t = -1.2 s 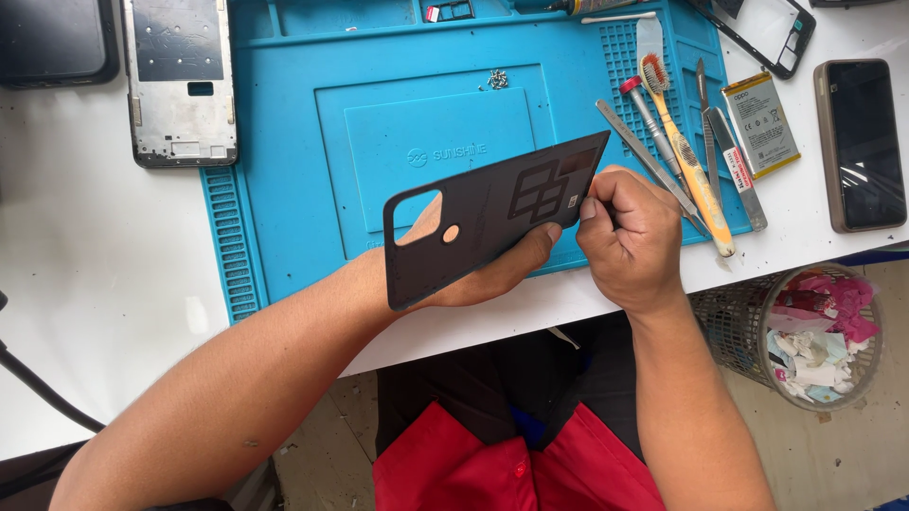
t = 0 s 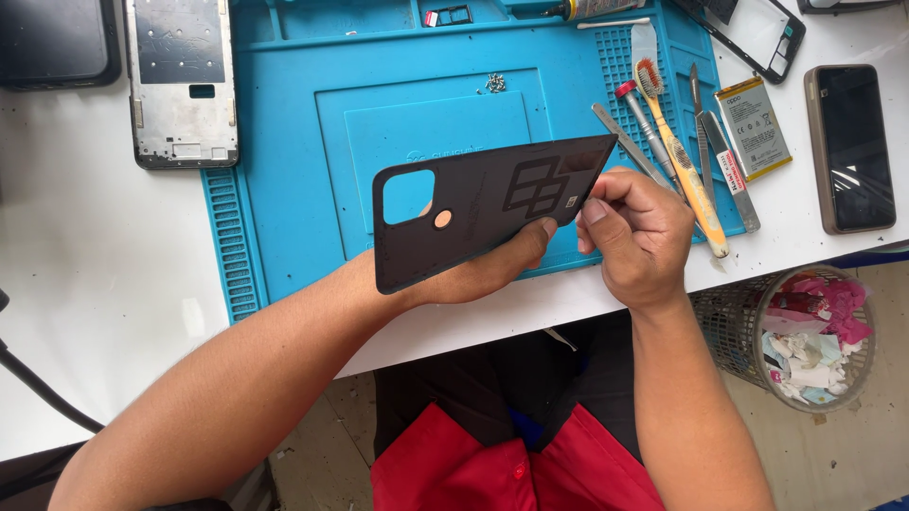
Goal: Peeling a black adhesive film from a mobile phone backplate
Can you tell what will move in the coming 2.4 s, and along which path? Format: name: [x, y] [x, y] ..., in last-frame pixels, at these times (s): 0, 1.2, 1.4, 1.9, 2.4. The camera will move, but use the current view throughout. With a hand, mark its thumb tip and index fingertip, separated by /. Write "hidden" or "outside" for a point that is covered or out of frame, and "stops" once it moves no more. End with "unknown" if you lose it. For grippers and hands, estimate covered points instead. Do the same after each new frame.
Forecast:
left hand: [551, 230]/[521, 249] [543, 233]/[517, 248] [541, 234]/[516, 249] [540, 232]/[518, 247] [528, 232]/[507, 246]

